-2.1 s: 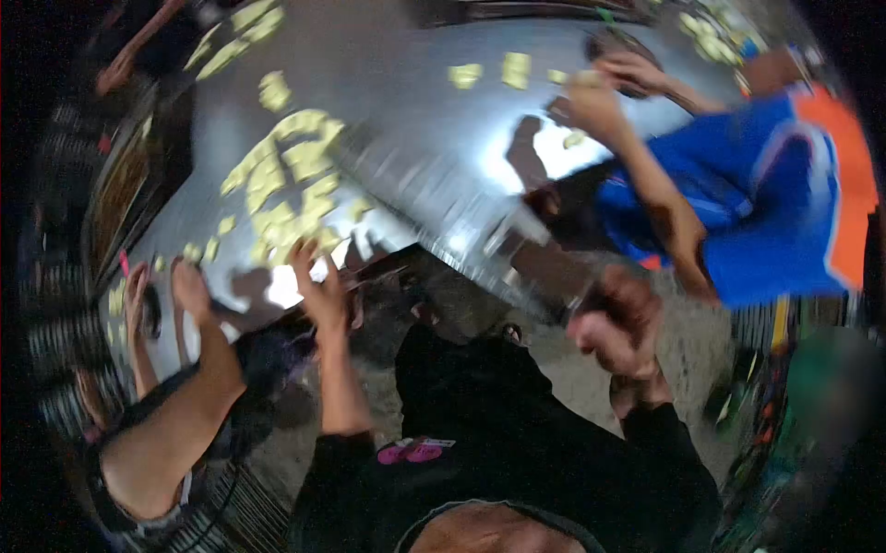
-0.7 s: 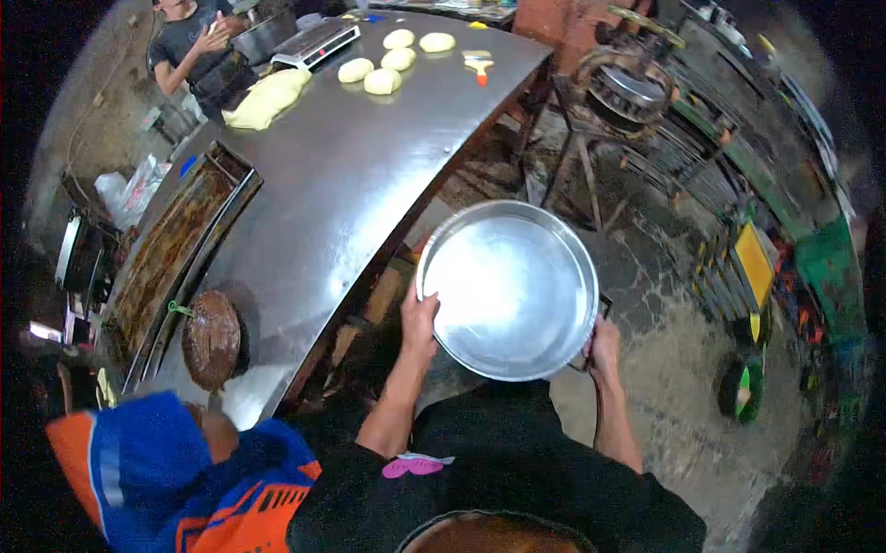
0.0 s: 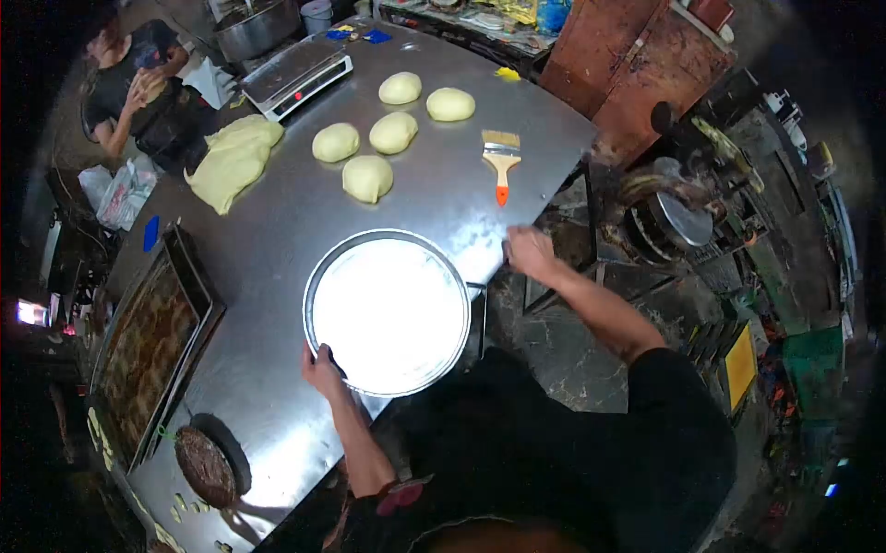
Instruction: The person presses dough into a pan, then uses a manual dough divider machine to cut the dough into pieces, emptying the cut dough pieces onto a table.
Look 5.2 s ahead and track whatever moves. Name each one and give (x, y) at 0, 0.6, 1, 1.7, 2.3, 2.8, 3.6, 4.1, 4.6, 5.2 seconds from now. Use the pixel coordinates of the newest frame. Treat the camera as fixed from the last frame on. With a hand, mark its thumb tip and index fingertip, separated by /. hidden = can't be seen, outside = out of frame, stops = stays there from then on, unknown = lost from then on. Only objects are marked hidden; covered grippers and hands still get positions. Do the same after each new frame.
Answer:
round metal pan with handle: (386, 312) (388, 301) (387, 284) (383, 291) (380, 300) (344, 314) stops
wooden brush with orange tip: (501, 160) (424, 268) (385, 333) (388, 323) (382, 260) (513, 133) (527, 139) stops
pale yellow dough portion: (450, 104) (450, 104) (450, 104) (450, 104) (450, 104) (450, 104) (479, 107) (467, 210) (478, 212) (464, 197)
left hand: (325, 347)/(313, 334) (328, 339)/(317, 338) (320, 326)/(312, 322) (309, 330)/(304, 322) (304, 333)/(298, 328) (289, 279)/(271, 270) (479, 100)/(468, 99) (457, 191)/(442, 192) (501, 210)/(487, 179) (479, 234)/(461, 197)
right hand: (508, 243)/(513, 237) (443, 265)/(432, 266) (378, 328)/(355, 321) (375, 310)/(374, 308) (371, 290)/(364, 286) (508, 140)/(505, 135) (497, 122)/(491, 125) (469, 187)/(471, 193) (469, 223)/(461, 199) (477, 202)/(462, 180)

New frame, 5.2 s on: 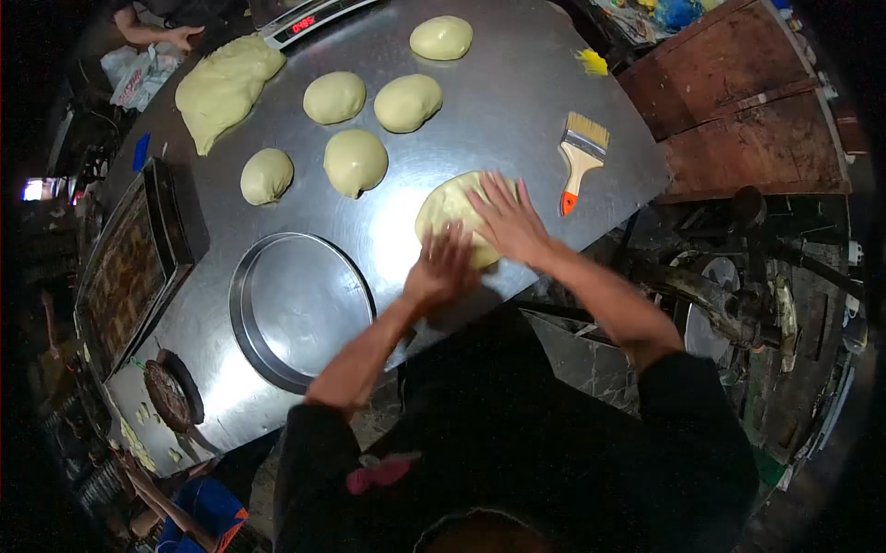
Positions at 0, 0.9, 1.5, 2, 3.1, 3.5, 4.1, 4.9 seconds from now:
round metal pan with handle: (302, 312) (302, 312) (302, 312) (302, 312) (302, 312) (302, 312) (302, 312) (330, 333)
pale yellow dough portion: (468, 220) (470, 229) (472, 232) (477, 231) (486, 235) (474, 241) (261, 359) (322, 338)
left hand: (470, 271)/(462, 224) (519, 311)/(514, 268) (465, 318)/(463, 277) (475, 220)/(461, 178) (481, 178)/(475, 167) (485, 208)/(478, 203) (218, 341)/(233, 325) (313, 335)/(294, 304)
right hand: (480, 235)/(472, 198) (398, 227)/(404, 187) (493, 243)/(489, 210) (472, 209)/(472, 179) (541, 199)/(540, 190) (507, 242)/(513, 222) (272, 346)/(271, 309) (323, 322)/(328, 286)

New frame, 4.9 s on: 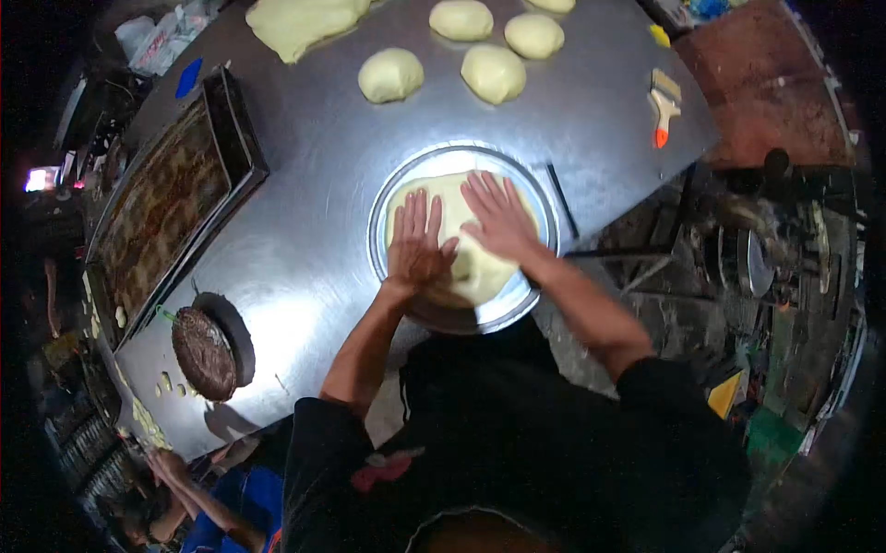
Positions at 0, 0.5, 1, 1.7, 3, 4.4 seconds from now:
round metal pan with handle: (462, 238) (480, 230) (485, 232) (475, 237) (477, 238) (493, 248)
pale yellow dough portion: (460, 239) (480, 228) (488, 232) (477, 232) (477, 235) (494, 246)
left hand: (451, 236)/(434, 197) (466, 231)/(448, 192) (471, 227)/(476, 190) (463, 222)/(437, 188) (459, 220)/(431, 184) (478, 225)/(463, 185)
right hand: (465, 220)/(472, 181) (488, 192)/(484, 169) (472, 206)/(492, 173) (486, 205)/(499, 170) (483, 212)/(494, 176) (497, 215)/(506, 183)

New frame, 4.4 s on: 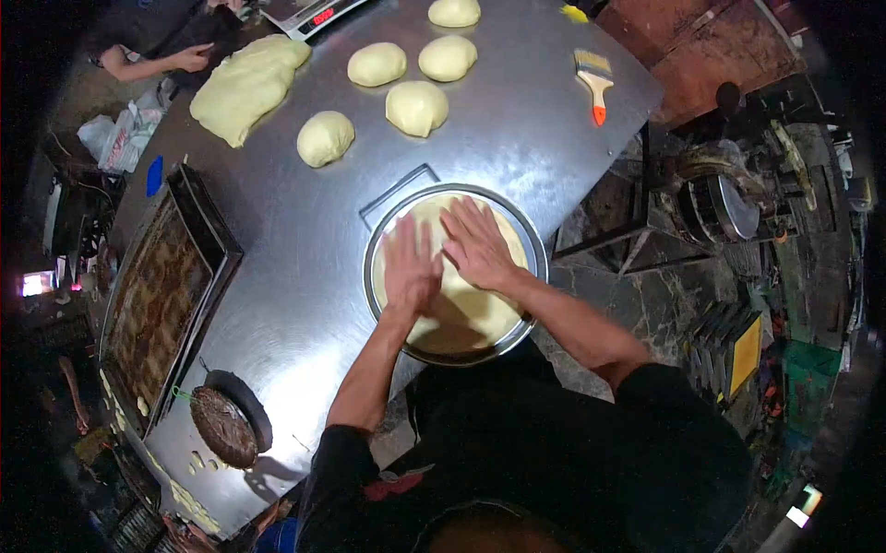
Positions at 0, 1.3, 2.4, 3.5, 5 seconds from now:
round metal pan with handle: (455, 274) (434, 266) (442, 278) (452, 281) (461, 264)
pale yellow dough portion: (453, 272) (435, 264) (442, 278) (451, 278) (459, 263)
left hand: (434, 256)/(410, 223) (353, 252)/(349, 235) (424, 253)/(410, 224) (436, 262)/(414, 229) (431, 263)/(411, 232)
right hand: (445, 243)/(448, 210) (386, 329)/(363, 297) (424, 245)/(423, 208) (456, 244)/(457, 209) (446, 231)/(445, 194)

